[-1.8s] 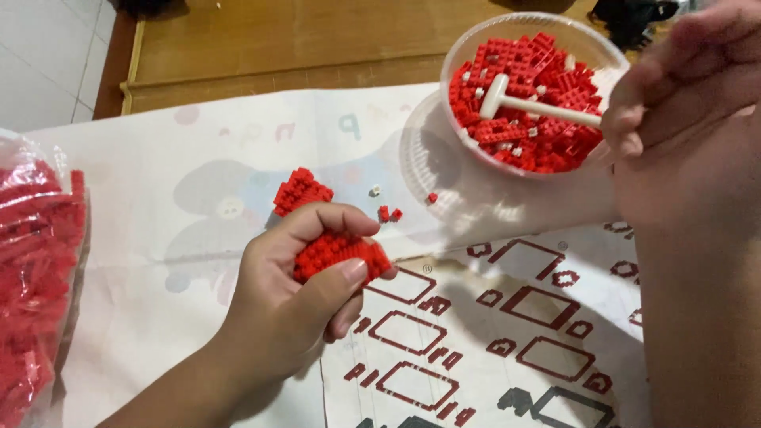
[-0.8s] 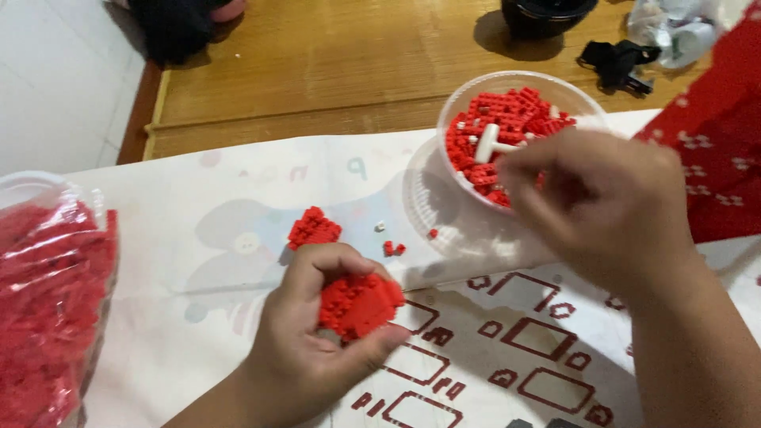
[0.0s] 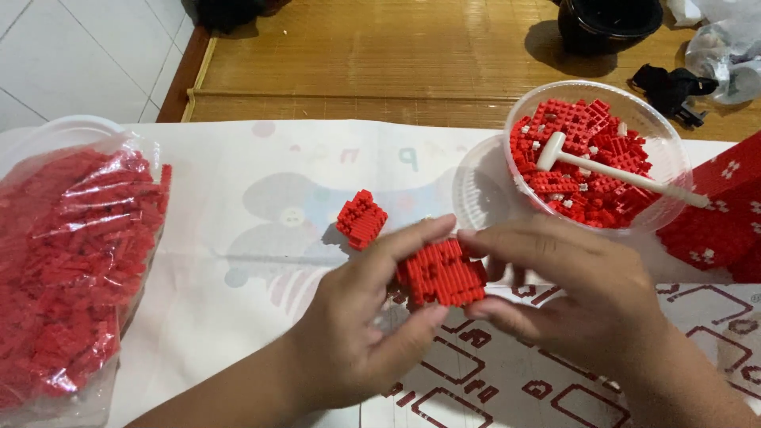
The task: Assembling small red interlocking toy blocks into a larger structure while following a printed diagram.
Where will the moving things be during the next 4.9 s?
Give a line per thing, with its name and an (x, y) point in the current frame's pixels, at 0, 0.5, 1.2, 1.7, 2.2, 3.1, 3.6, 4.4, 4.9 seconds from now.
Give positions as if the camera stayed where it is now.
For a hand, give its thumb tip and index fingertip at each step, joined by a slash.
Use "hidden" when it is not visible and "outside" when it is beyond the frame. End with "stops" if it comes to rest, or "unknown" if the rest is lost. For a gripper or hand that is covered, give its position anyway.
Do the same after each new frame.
larger red block assembly: (441, 273) (437, 273) (425, 257) (426, 256) (425, 254) (427, 257) (425, 255) (455, 279) (459, 284)
small white toy mallet: (612, 174) (595, 165) (498, 198) (490, 216) (502, 211) (469, 261) (510, 210) (511, 217) (514, 231)
left hand: (438, 310)/(442, 224) (441, 283)/(440, 232) (426, 284)/(415, 272) (430, 281)/(421, 261) (430, 280)/(424, 253) (429, 282)/(428, 255) (432, 283)/(426, 254) (437, 297)/(451, 276) (444, 302)/(447, 295)
right hand: (470, 307)/(475, 232) (618, 177)/(624, 157) (541, 230)/(535, 248) (543, 262)/(538, 274) (552, 260)/(547, 267) (530, 277)/(552, 297) (554, 265)/(568, 301) (538, 252)/(555, 277) (532, 262)/(571, 299)

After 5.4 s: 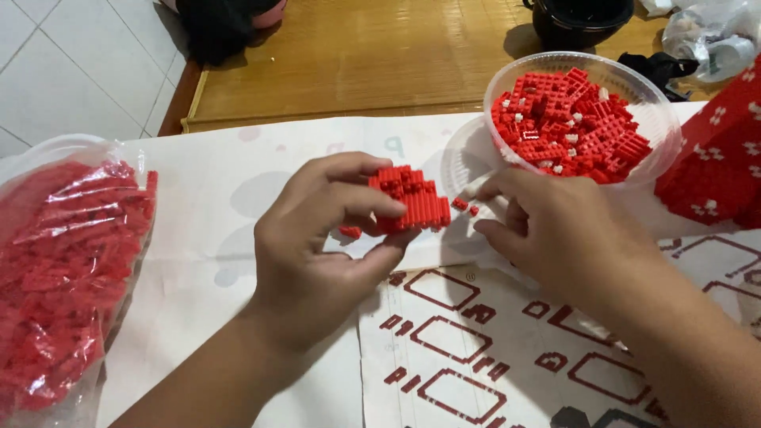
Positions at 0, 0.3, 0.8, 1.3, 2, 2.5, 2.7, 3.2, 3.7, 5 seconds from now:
larger red block assembly: (408, 201) (405, 207) (410, 216) (413, 216) (462, 181) (470, 163) (474, 160) (468, 176) (467, 200) (475, 178)
smaller red block assembly: (351, 229) (351, 229) (351, 229) (351, 229) (351, 229) (364, 174) (389, 169) (402, 181) (419, 209) (401, 196)
left hand: (407, 233)/(395, 205) (414, 237)/(355, 130) (408, 251)/(358, 130) (428, 257)/(362, 132) (303, 179)/(338, 131) (375, 205)/(367, 176) (404, 213)/(384, 146) (411, 243)/(395, 152) (400, 206)/(429, 205) (367, 190)/(396, 158)
right hand: (486, 228)/(476, 198) (474, 223)/(467, 193) (463, 221)/(457, 188) (466, 228)/(460, 197) (487, 180)/(470, 172) (494, 162)/(477, 138) (504, 164)/(477, 127) (508, 180)/(465, 134) (486, 164)/(462, 196) (486, 198)/(482, 138)

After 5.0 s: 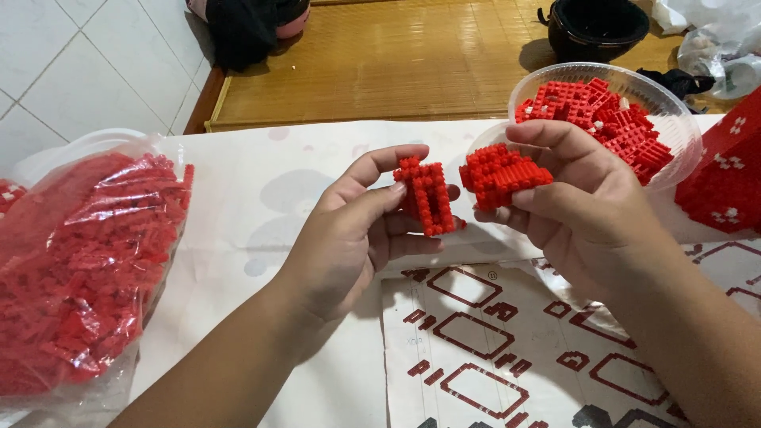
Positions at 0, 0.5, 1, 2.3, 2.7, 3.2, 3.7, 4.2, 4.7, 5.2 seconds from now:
larger red block assembly: (503, 177) (500, 181) (494, 185) (494, 185) (482, 183) (482, 182) (483, 182) (483, 178) stops
right hand: (514, 197)/(511, 139) (511, 204)/(494, 140) (498, 209)/(490, 137) (498, 207)/(485, 142) (498, 203)/(478, 144) (501, 201)/(480, 140) (503, 199)/(480, 142) (511, 191)/(485, 140) (515, 185)/(486, 138) (514, 181)/(484, 143)

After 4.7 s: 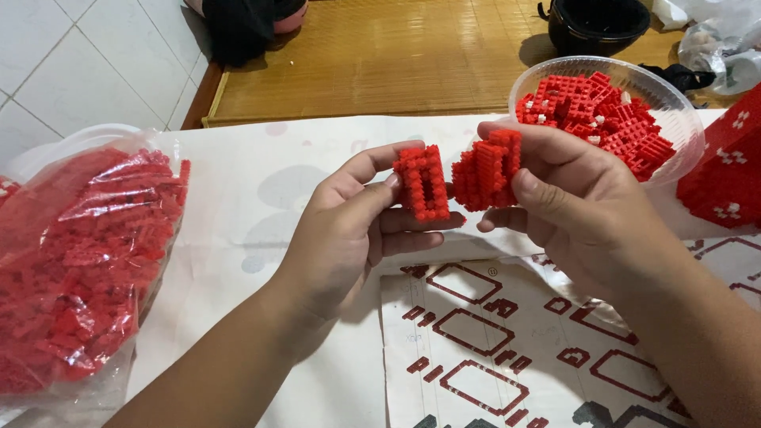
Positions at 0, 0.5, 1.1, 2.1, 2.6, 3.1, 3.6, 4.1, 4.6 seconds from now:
larger red block assembly: (486, 171) (489, 171) (489, 172) (493, 172) (499, 171) (527, 149) (493, 182) (491, 192) (494, 185)
smaller red block assembly: (422, 183) (433, 184) (435, 184) (436, 183) (437, 195) (426, 194) (437, 192) stops
left hand: (401, 177)/(426, 151) (407, 179)/(429, 159) (408, 180)/(430, 158) (409, 181)/(432, 164) (408, 183)/(435, 160) (405, 178)/(432, 150) (412, 181)/(434, 143) (414, 187)/(435, 162) (414, 180)/(431, 159)
right hand: (516, 180)/(487, 132) (515, 176)/(484, 138) (516, 174)/(484, 143) (518, 158)/(489, 162) (526, 163)/(503, 142) (560, 169)/(543, 113) (508, 209)/(501, 146) (507, 226)/(507, 170) (510, 214)/(505, 154)

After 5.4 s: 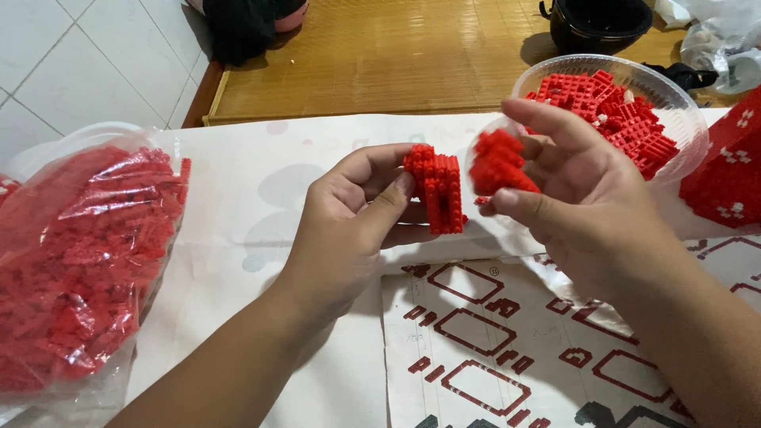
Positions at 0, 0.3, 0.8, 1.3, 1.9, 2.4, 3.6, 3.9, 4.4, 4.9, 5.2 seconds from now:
larger red block assembly: (501, 166) (496, 172) (482, 182) (485, 181) (478, 188) (474, 195) (472, 196) (473, 197) (472, 200) (468, 222) (467, 219)
smaller red block assembly: (435, 188) (439, 190) (436, 188) (438, 188) (438, 200) (432, 202) (430, 201) (430, 202) (429, 204) (426, 218) (426, 216)
left hand: (411, 175)/(427, 154) (415, 177)/(433, 160) (432, 199)/(430, 155) (436, 196)/(434, 153) (423, 179)/(447, 185) (420, 175)/(455, 199) (418, 173)/(453, 197) (420, 175)/(454, 198) (421, 176)/(459, 209) (417, 194)/(460, 210) (406, 208)/(449, 168)
right hand: (503, 201)/(502, 119) (503, 210)/(512, 141) (500, 192)/(503, 149) (507, 173)/(509, 153) (502, 186)/(483, 177) (494, 193)/(475, 189) (492, 194)/(472, 194) (491, 194)/(472, 197) (487, 196)/(475, 204) (484, 224)/(485, 208) (482, 226)/(475, 191)

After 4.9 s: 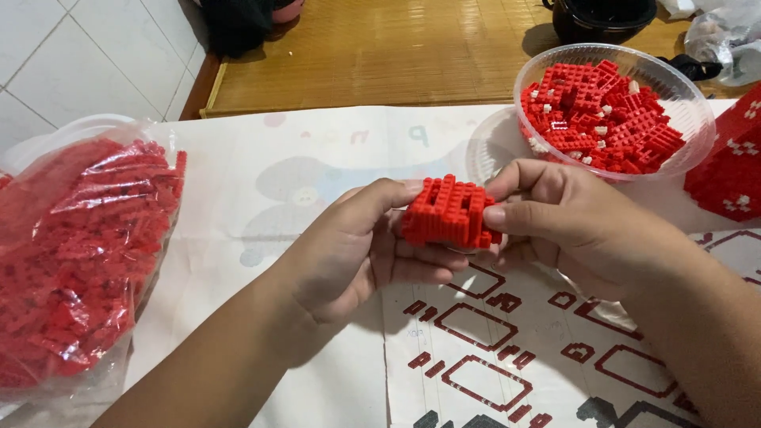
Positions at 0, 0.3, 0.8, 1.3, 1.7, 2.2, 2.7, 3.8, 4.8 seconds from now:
larger red block assembly: (471, 216) (470, 213) (466, 214) (463, 234) (485, 285) (486, 282) (490, 244) (481, 233) (471, 240)
smaller red block assembly: (428, 212) (428, 210) (421, 213) (422, 221) (444, 245) (457, 238) (474, 189) (468, 172) (461, 167)
left hand: (419, 187)/(462, 203) (408, 202)/(451, 161) (474, 247)/(447, 156) (492, 287)/(457, 162) (479, 320)/(435, 123) (468, 297)/(454, 203) (477, 264)/(461, 181) (457, 235)/(444, 167) (457, 249)/(441, 167)
right hand: (488, 218)/(489, 202) (485, 221)/(478, 185) (473, 231)/(476, 184) (468, 253)/(468, 184) (468, 309)/(450, 185) (482, 295)/(484, 202) (470, 268)/(500, 152) (481, 274)/(507, 140) (523, 302)/(530, 186)

